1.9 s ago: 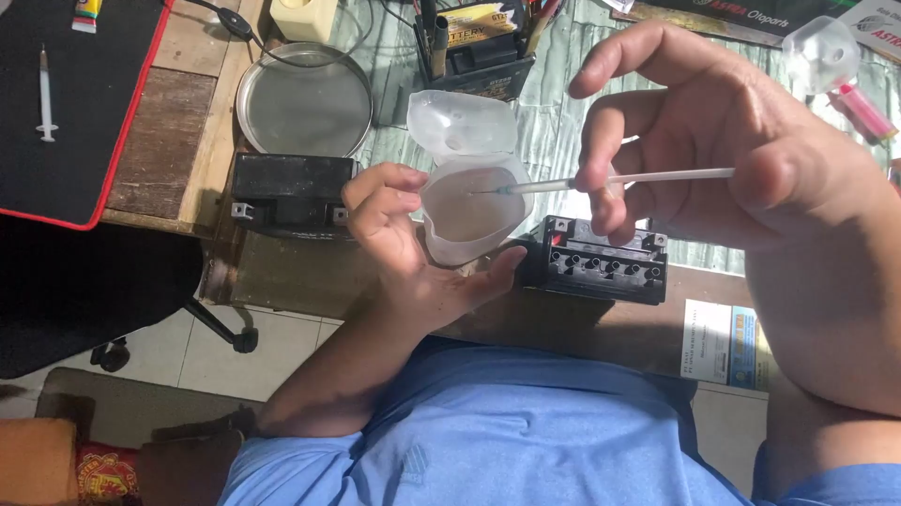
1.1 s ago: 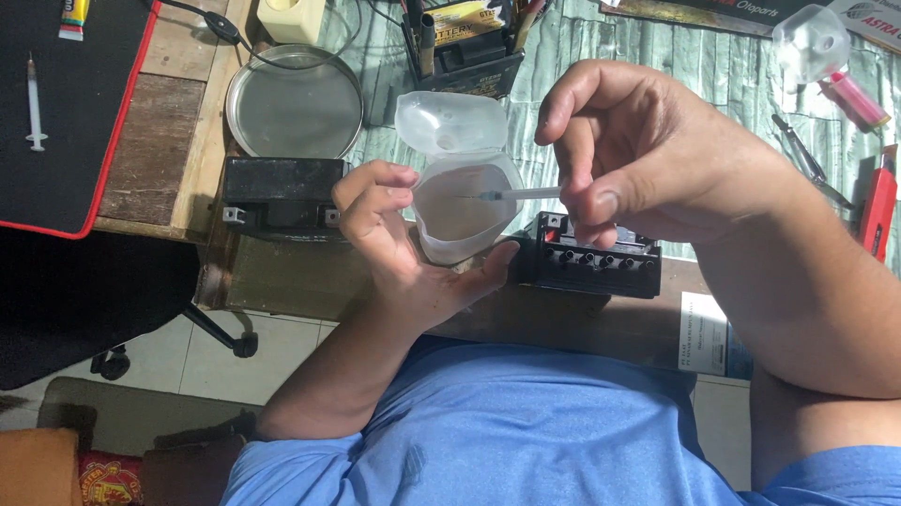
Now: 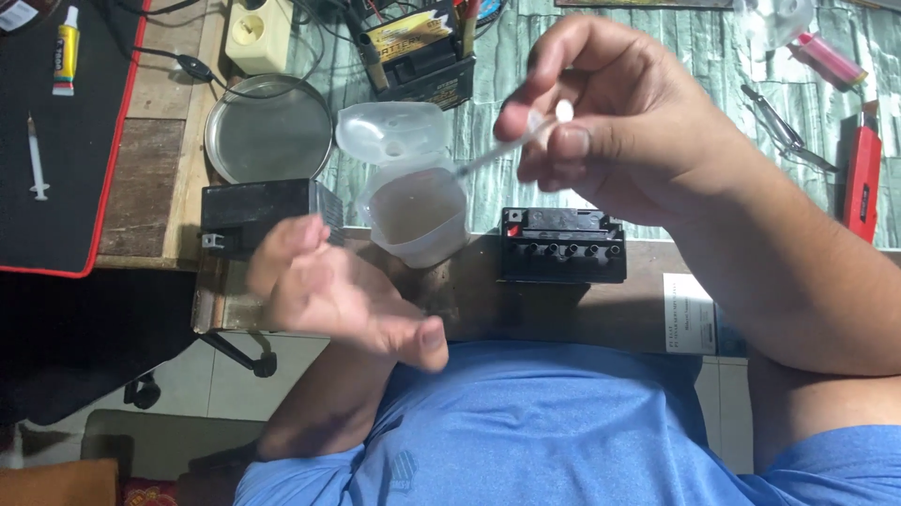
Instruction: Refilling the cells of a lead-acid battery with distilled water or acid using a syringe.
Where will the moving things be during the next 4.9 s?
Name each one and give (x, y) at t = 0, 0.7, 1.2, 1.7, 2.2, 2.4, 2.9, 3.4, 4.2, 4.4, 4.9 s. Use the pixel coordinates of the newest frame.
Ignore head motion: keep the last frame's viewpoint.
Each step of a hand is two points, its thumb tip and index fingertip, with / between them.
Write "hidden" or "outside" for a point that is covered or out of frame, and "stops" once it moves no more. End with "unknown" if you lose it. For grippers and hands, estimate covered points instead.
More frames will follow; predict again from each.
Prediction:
thin clear syringe with white plunger: (507, 146) (708, 213) (684, 220) (645, 232) (640, 234) (646, 231) (664, 223) (675, 218) stops
left hand: (428, 322)/(316, 256) (593, 298)/(599, 270) (629, 279)/(622, 225) (610, 250)/(641, 223) (616, 249)/(638, 200) stops
right hand: (568, 147)/(545, 84) (752, 211)/(770, 179) (723, 221)/(741, 193) (657, 246)/(670, 228) (665, 239)/(702, 213) (685, 234)/(747, 204) (730, 207)/(809, 168) (739, 198)/(835, 165) (734, 191)/(831, 172) (736, 192)/(831, 174) (743, 189)/(828, 173)

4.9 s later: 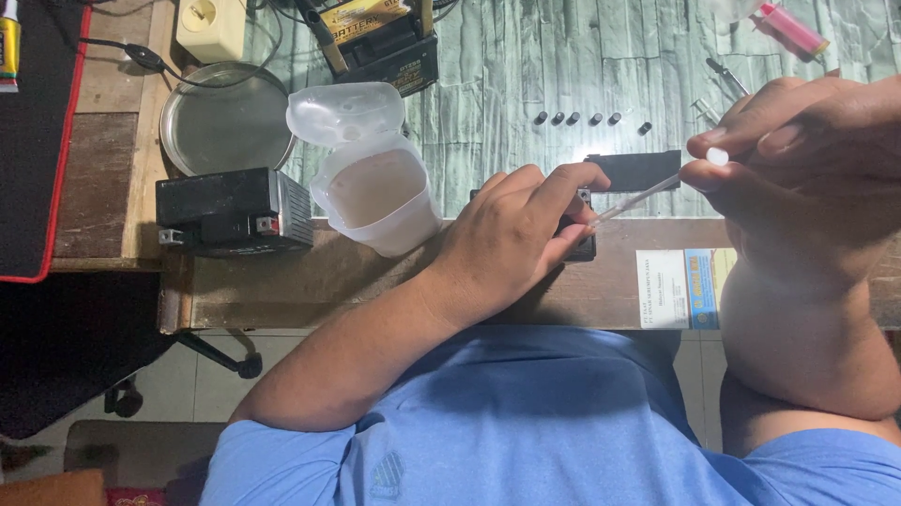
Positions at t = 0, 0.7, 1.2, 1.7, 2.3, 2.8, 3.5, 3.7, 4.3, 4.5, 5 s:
thin clear syringe with white plunger: (641, 197) (639, 197) (643, 197) (642, 198) (638, 202) (633, 202) (628, 200) (640, 197) (690, 83) (553, 57) (436, 90)
left hand: (579, 230)/(599, 180) (580, 231)/(599, 179) (583, 231)/(599, 177) (583, 231)/(604, 172) (584, 232)/(601, 170) (589, 230)/(601, 168) (589, 231)/(600, 164) (592, 255)/(589, 166) (365, 239)/(249, 201) (397, 234)/(276, 196) (410, 231)/(293, 195)
right hand: (705, 164)/(785, 143) (700, 166)/(788, 143) (703, 180)/(781, 134) (677, 230)/(671, 134) (630, 222)/(710, 111) (632, 225)/(699, 141) (626, 230)/(671, 148) (637, 221)/(700, 136) (724, 69)/(718, 32) (573, 33)/outside (444, 91)/outside

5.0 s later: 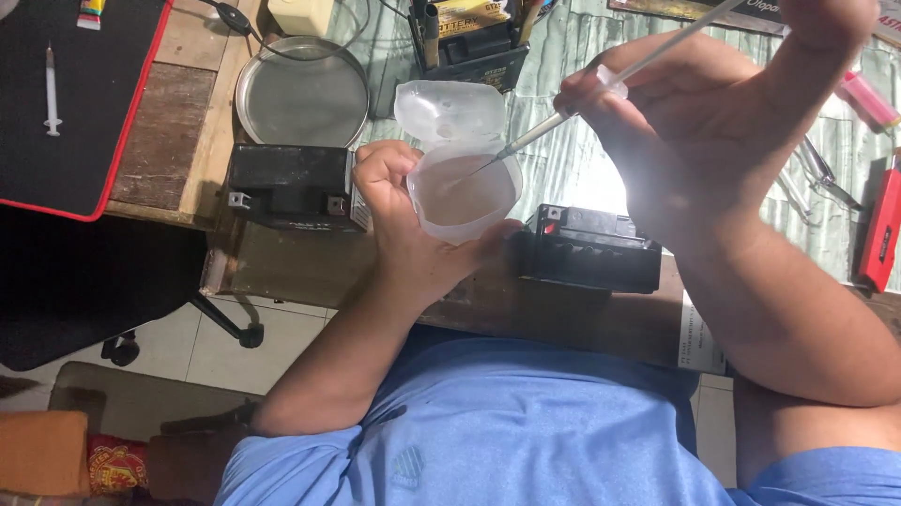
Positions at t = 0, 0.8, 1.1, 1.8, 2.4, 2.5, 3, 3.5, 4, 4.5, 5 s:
thin clear syringe with white plunger: (598, 91) (561, 114) (554, 121) (856, 105) (753, 215) (755, 218) (730, 230) (700, 247) (703, 254) (701, 252) (717, 246)
left hand: (512, 223)/(410, 166) (508, 219)/(411, 167) (509, 216)/(411, 165) (542, 317)/(523, 321) (661, 261)/(732, 212) (655, 250)/(713, 229) (658, 231)/(719, 211) (697, 265)/(725, 215) (662, 261)/(719, 207) (668, 261)/(716, 203) (665, 258)/(708, 212)
right hand: (588, 95)/outside (564, 101)/(634, 29) (563, 110)/(604, 59) (884, 111)/outside (763, 215)/(805, 188) (769, 215)/(821, 182) (741, 224)/(779, 197) (697, 250)/(725, 235) (730, 259)/(742, 250) (723, 257)/(740, 250) (744, 249)/(837, 216)

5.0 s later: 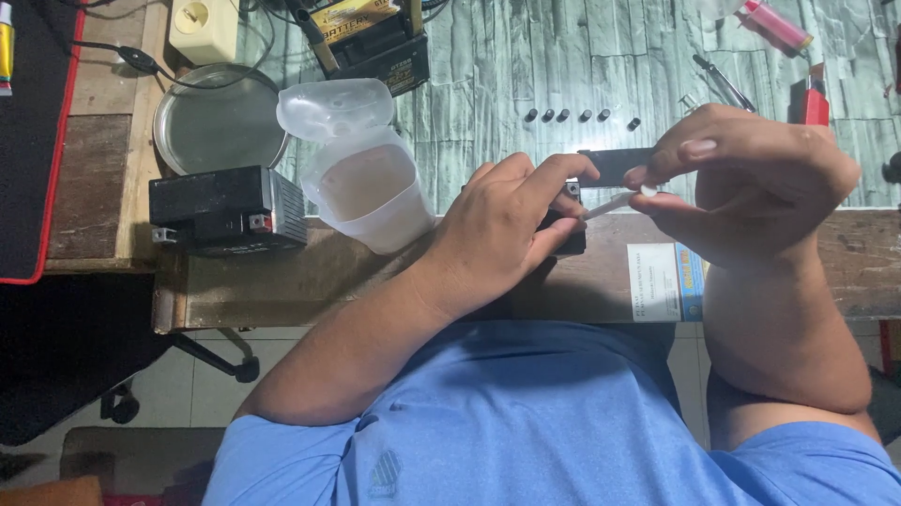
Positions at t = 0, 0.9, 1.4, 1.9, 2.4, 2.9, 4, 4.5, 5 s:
thin clear syringe with white plunger: (608, 207) (639, 198) (637, 199) (629, 184) (610, 196) (597, 202) (606, 205) (621, 195) (629, 193)
left hand: (571, 227)/(592, 175) (571, 229)/(585, 183) (569, 224)/(584, 184) (575, 223)/(593, 164) (577, 232)/(592, 153) (537, 207)/(585, 146) (571, 226)/(592, 159) stops
right hand: (635, 203)/(698, 157) (704, 179)/(795, 135) (702, 186)/(776, 164) (630, 239)/(717, 147) (620, 216)/(668, 165) (610, 214)/(631, 177) (640, 206)/(723, 154) (675, 173)/(758, 138) (686, 166)/(770, 149)

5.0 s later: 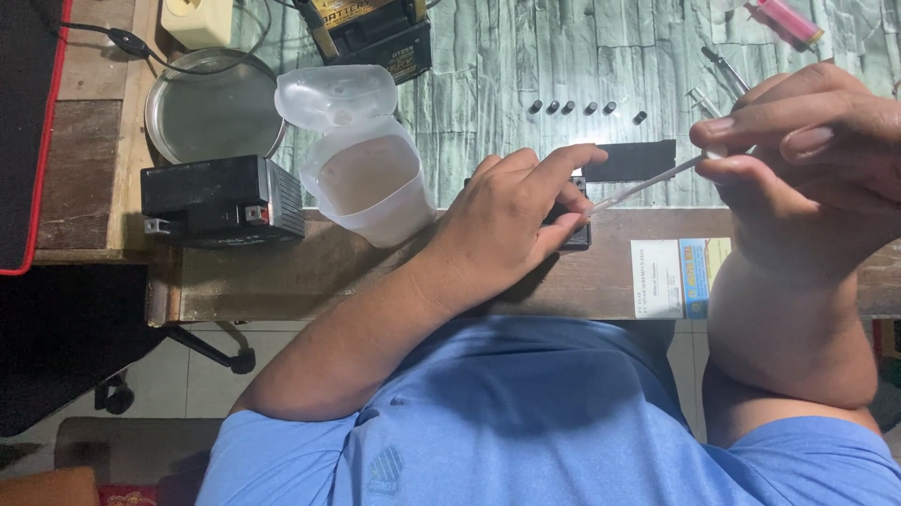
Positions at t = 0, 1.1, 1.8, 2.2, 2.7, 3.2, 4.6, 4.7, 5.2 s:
thin clear syringe with white plunger: (641, 187) (644, 185) (643, 185) (644, 182) (643, 182) (634, 187) (701, 148) (722, 129) (461, 57)
translucent plastic container with flip lid: (370, 181) (370, 181) (370, 181) (370, 181) (370, 181) (370, 181) (370, 181) (370, 181) (389, 188)
left hand: (574, 219)/(598, 155) (576, 219)/(600, 158) (576, 218)/(599, 158) (576, 220)/(598, 157) (572, 221)/(596, 156) (573, 222)/(601, 157) (369, 320)/(333, 326) (265, 302)/(223, 278) (415, 217)/(319, 159)
right hand: (701, 160)/(792, 143) (704, 159)/(793, 143) (702, 161)/(776, 146) (772, 149)/(814, 75) (773, 104)/(785, 84) (620, 210)/(699, 126) (759, 164)/(782, 114) (752, 134)/(768, 84) (480, 20)/outside

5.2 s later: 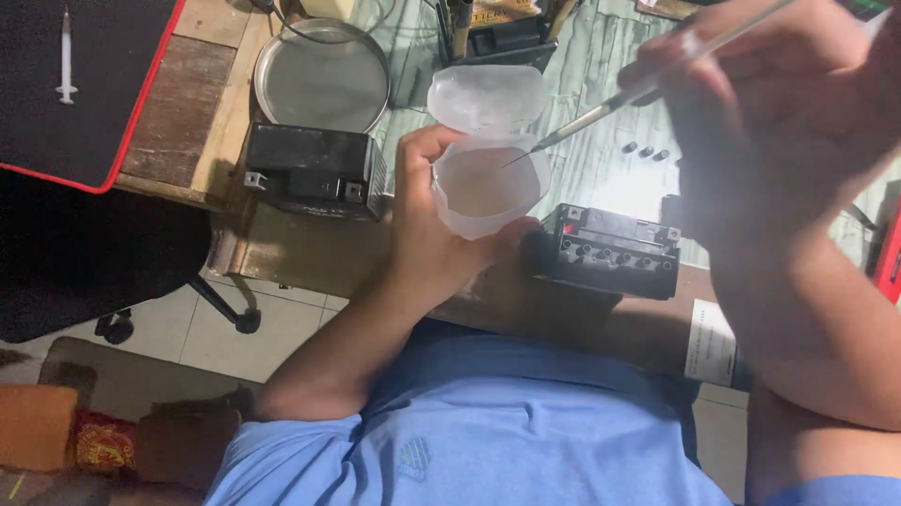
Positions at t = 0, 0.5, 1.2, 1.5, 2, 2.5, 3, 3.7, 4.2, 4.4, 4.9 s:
thin clear syringe with white plunger: (648, 84) (593, 98) (579, 110) (740, 92) (798, 218) (741, 234) (718, 252) (716, 249) (713, 246) (711, 248) (718, 252)
left hand: (527, 220)/(458, 142) (517, 226)/(454, 144) (524, 229)/(460, 146) (528, 239)/(430, 148) (596, 402)/(589, 368) (669, 309)/(713, 210) (654, 245)/(745, 203) (650, 240)/(740, 200) (646, 236)/(742, 195) (656, 233)/(739, 192) (687, 267)/(741, 208)
right hand: (676, 55)/(730, 35) (585, 87)/outside (604, 83)/(654, 25) (769, 87)/(868, 34) (856, 211)/outside (731, 222)/(776, 194) (730, 249)/(738, 239) (722, 241)/(746, 235) (723, 237)/(743, 229) (725, 239)/(741, 235) (726, 244)/(744, 237)

